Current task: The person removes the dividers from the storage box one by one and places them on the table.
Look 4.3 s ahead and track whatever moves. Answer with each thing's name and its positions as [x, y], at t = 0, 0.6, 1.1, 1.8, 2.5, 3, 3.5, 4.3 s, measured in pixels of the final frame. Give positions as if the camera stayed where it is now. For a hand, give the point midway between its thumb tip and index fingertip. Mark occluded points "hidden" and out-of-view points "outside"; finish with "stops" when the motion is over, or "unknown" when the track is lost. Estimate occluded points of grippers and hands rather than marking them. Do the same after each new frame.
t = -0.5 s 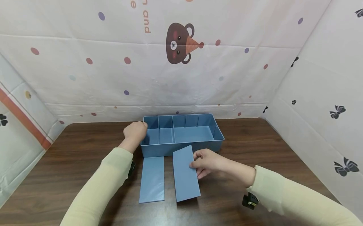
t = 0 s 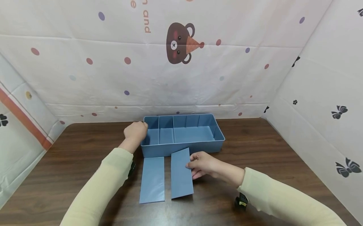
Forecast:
blue plastic divider: [181, 174] [177, 175] [176, 175] stops
right hand: [189, 168] [185, 169] [184, 170] [184, 173] [185, 175] [184, 169] [179, 137] [174, 129]

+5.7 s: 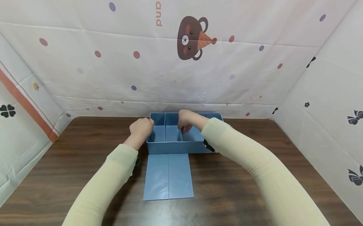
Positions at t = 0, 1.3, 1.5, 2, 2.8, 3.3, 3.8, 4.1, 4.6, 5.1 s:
blue plastic divider: [180, 128] [181, 125] [181, 125] [182, 124] [182, 124] [182, 124] [182, 124] [182, 123] stops
right hand: [180, 129] [180, 124] [180, 124] [182, 123] [182, 122] [182, 122] [182, 122] [183, 120] [183, 118] [184, 116]

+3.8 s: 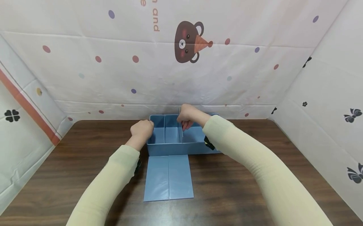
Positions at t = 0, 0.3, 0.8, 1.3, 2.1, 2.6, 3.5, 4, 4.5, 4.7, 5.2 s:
blue plastic divider: [181, 125] [181, 124] [181, 123] [181, 122] [182, 122] [192, 133] [208, 172] [205, 172] [203, 173] stops
right hand: [181, 123] [182, 121] [182, 120] [182, 118] [186, 116] [196, 128] [214, 170] [212, 170] [211, 173] stops

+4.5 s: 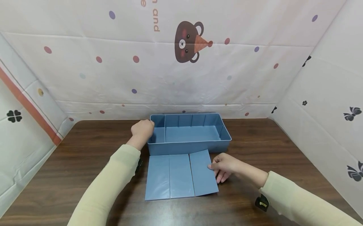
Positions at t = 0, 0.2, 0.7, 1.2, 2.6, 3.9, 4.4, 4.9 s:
right hand: [212, 172] [211, 172] [212, 174] [211, 176] [176, 123] [164, 127] [163, 124] [165, 120]

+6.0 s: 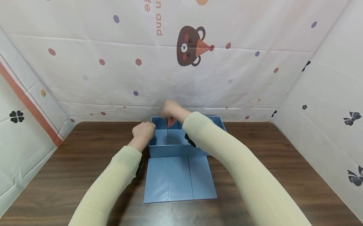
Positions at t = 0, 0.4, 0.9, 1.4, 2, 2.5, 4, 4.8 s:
blue plastic divider: [166, 125] [166, 124] [167, 123] [168, 122] [183, 129] [211, 150] [225, 174] [223, 175]
right hand: [166, 119] [166, 117] [167, 114] [171, 113] [189, 121] [216, 141] [232, 170] [233, 173]

